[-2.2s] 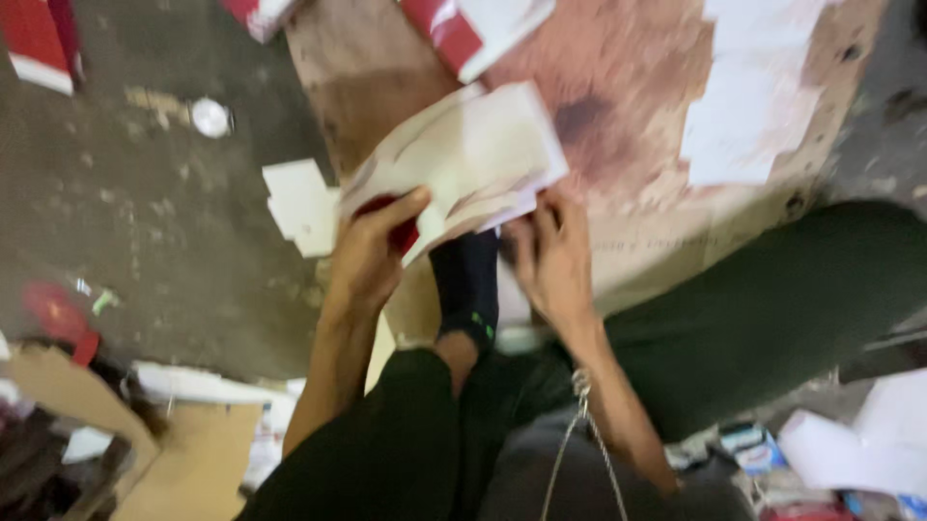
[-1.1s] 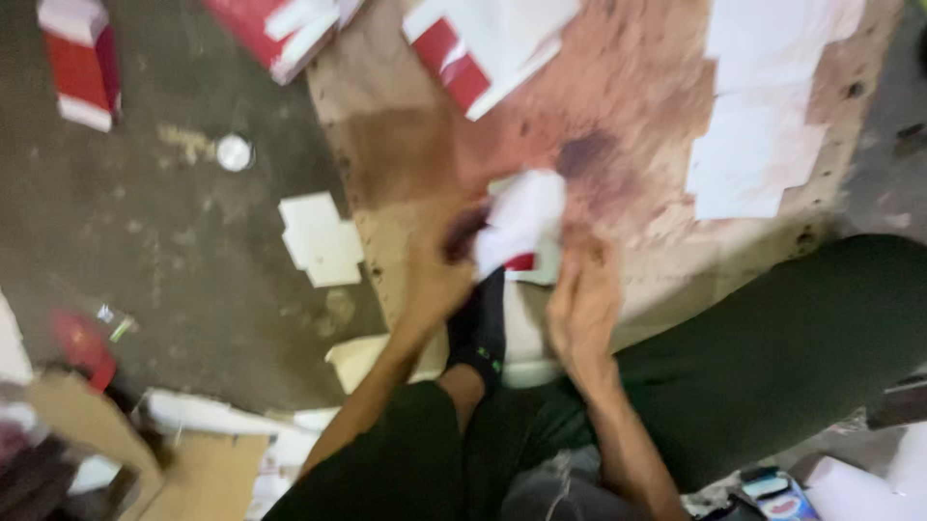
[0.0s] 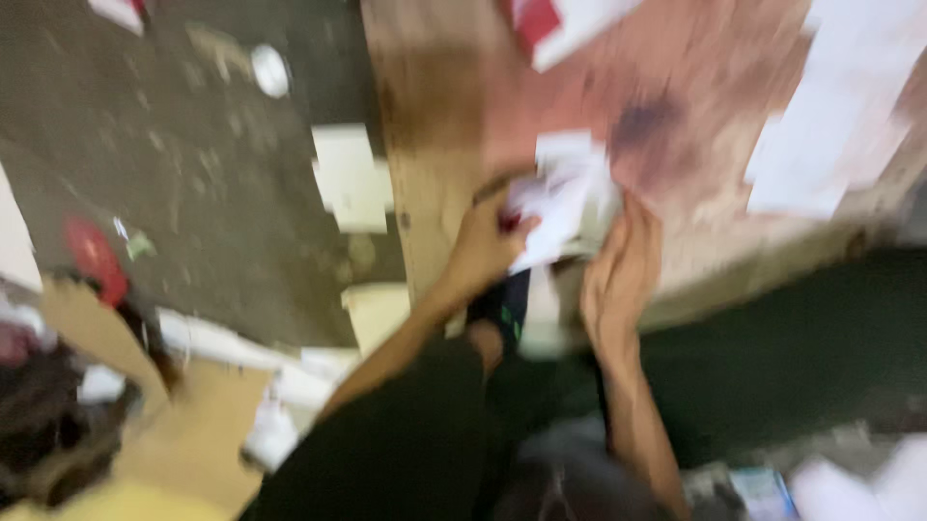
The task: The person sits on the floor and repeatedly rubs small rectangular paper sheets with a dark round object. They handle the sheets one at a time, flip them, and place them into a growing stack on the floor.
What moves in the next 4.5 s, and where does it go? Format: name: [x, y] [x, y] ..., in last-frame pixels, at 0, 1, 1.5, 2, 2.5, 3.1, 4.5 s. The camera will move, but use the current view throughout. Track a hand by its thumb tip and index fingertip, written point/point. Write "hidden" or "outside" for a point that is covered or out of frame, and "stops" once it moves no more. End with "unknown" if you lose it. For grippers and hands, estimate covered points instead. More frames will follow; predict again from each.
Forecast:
bundle of red and white carton blanks: [558, 213] [565, 221] [531, 181] [541, 199] [558, 209] [533, 180] [535, 194]
left hand: [534, 229]/[528, 200] [534, 209]/[527, 190] [514, 209]/[502, 186] [529, 212]/[523, 188] [526, 222]/[518, 200] [526, 216]/[514, 193] [525, 202]/[511, 176]
right hand: [604, 247]/[609, 222] [604, 246]/[610, 230] [599, 235]/[605, 214] [589, 249]/[591, 228] [594, 249]/[601, 225] [598, 233]/[606, 203] [587, 239]/[598, 214]

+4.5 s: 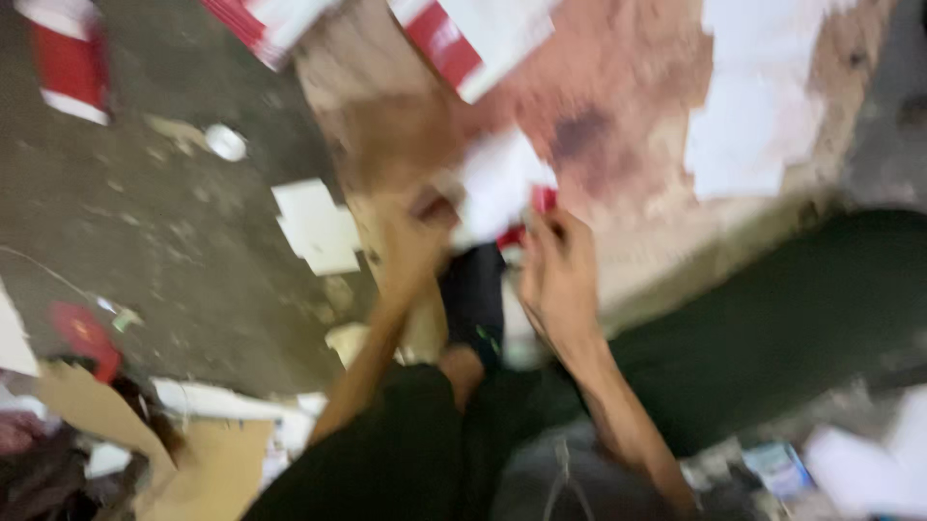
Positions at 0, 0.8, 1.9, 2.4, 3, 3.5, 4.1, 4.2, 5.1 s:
bundle of red and white carton blanks: [490, 188] [473, 209] [505, 194] [505, 190] [485, 184] [449, 186] [462, 194] [422, 169] [485, 196]
left hand: [480, 197]/[465, 173] [471, 220]/[463, 202] [491, 203]/[473, 165] [493, 176]/[476, 156] [464, 193]/[452, 168] [433, 200]/[427, 191] [443, 195]/[427, 187] [452, 193]/[444, 184] [498, 219]/[492, 205]
right hand: [538, 225]/[545, 200] [533, 271]/[541, 244] [543, 221]/[548, 195] [544, 218]/[552, 195] [529, 244]/[545, 212] [515, 240]/[546, 205] [551, 243]/[564, 214] [530, 256]/[541, 216] [547, 216]/[562, 214]

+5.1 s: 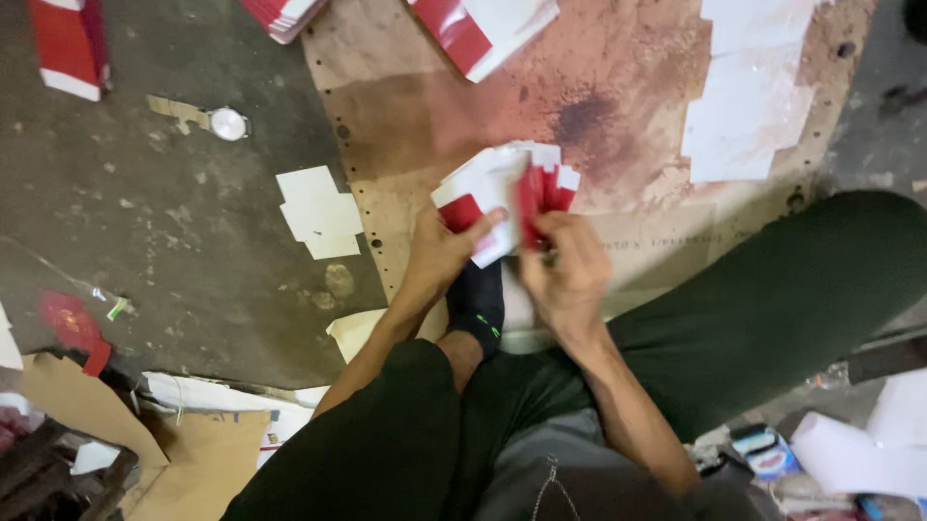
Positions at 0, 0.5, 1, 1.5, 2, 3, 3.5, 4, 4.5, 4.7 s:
bundle of red and white carton blanks: [478, 200] [469, 174] [502, 220] [497, 217] [454, 173] [489, 175] [491, 203] [511, 203] [457, 188] [521, 202]
left hand: [491, 222]/[484, 208] [461, 217]/[463, 186] [482, 206]/[470, 191] [483, 199]/[462, 171] [464, 193]/[453, 172] [473, 187]/[455, 180] [502, 203]/[479, 192] [482, 201]/[466, 185] [488, 199]/[474, 199] [506, 219]/[492, 206]
right hand: [538, 218]/[553, 216] [510, 250]/[532, 221] [540, 234]/[540, 214] [534, 232]/[541, 198] [545, 236]/[536, 201] [525, 234]/[543, 213] [538, 225]/[554, 207] [529, 231]/[545, 201] [522, 236]/[538, 205] [538, 237]/[536, 202]

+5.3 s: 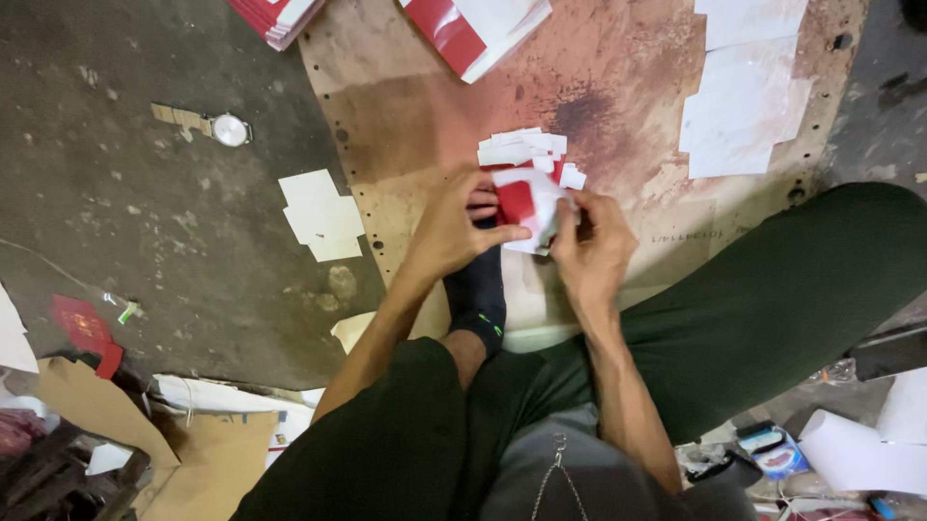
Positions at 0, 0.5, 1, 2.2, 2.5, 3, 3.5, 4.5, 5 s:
bundle of red and white carton blanks: [472, 29] [472, 29] [472, 29] [458, 123] [519, 201] [546, 195] [528, 188] [473, 162] [463, 161]
left hand: [523, 228]/[504, 190] [505, 202]/[507, 168] [515, 229]/[516, 182] [486, 148]/[474, 117] [505, 229]/[508, 190] [494, 237]/[510, 183] [487, 221]/[479, 192] [460, 194]/[461, 190] [468, 210]/[455, 183]
right hand: [562, 210]/[570, 199] [544, 225]/[543, 178] [511, 150]/[518, 169] [543, 145]/[554, 123] [554, 200]/[559, 190] [545, 202]/[560, 194] [538, 204]/[549, 186] [549, 229]/[554, 211] [538, 223]/[546, 199]

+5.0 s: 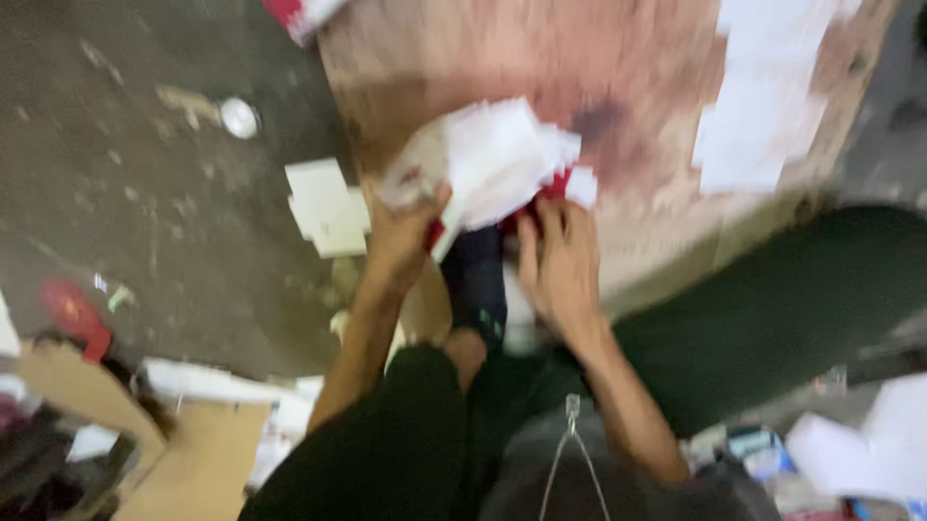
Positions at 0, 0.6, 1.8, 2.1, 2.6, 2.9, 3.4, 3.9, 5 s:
bundle of red and white carton blanks: [471, 166] [504, 211] [482, 199] [405, 164] [382, 148] [475, 206] [442, 196] [523, 215] [455, 160]
left hand: [472, 215]/[459, 187] [475, 230]/[464, 192] [459, 201]/[449, 171] [391, 181]/[402, 168] [371, 196]/[370, 174] [430, 221]/[421, 190] [410, 207]/[401, 167] [479, 226]/[478, 175] [457, 218]/[451, 185]
right hand: [543, 231]/[552, 207] [541, 219]/[549, 195] [511, 212]/[534, 176] [512, 219]/[532, 182] [466, 176]/[475, 113] [546, 229]/[572, 192] [545, 230]/[540, 202] [549, 235]/[559, 205] [548, 242]/[550, 208]

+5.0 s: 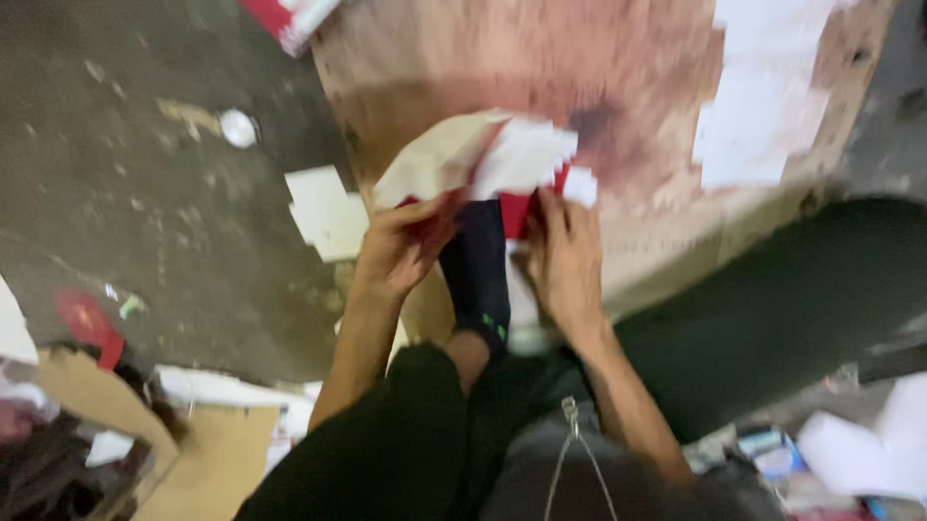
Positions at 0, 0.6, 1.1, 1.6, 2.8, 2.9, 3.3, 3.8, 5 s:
bundle of red and white carton blanks: [456, 162] [438, 195] [436, 173] [468, 169] [487, 186] [494, 193] [477, 173] [472, 162] [506, 209]
left hand: [459, 220]/[452, 187] [434, 225]/[431, 196] [439, 210]/[434, 198] [472, 224]/[463, 187] [478, 214]/[460, 190] [472, 215]/[452, 189] [476, 201]/[461, 177] [475, 206]/[454, 178] [473, 218]/[458, 194]
right hand: [549, 242]/[550, 209] [528, 259]/[541, 232] [529, 240]/[545, 213] [536, 247]/[546, 221] [526, 243]/[540, 215] [528, 245]/[541, 219] [525, 238]/[539, 209] [523, 238]/[537, 209] [530, 276]/[558, 242]

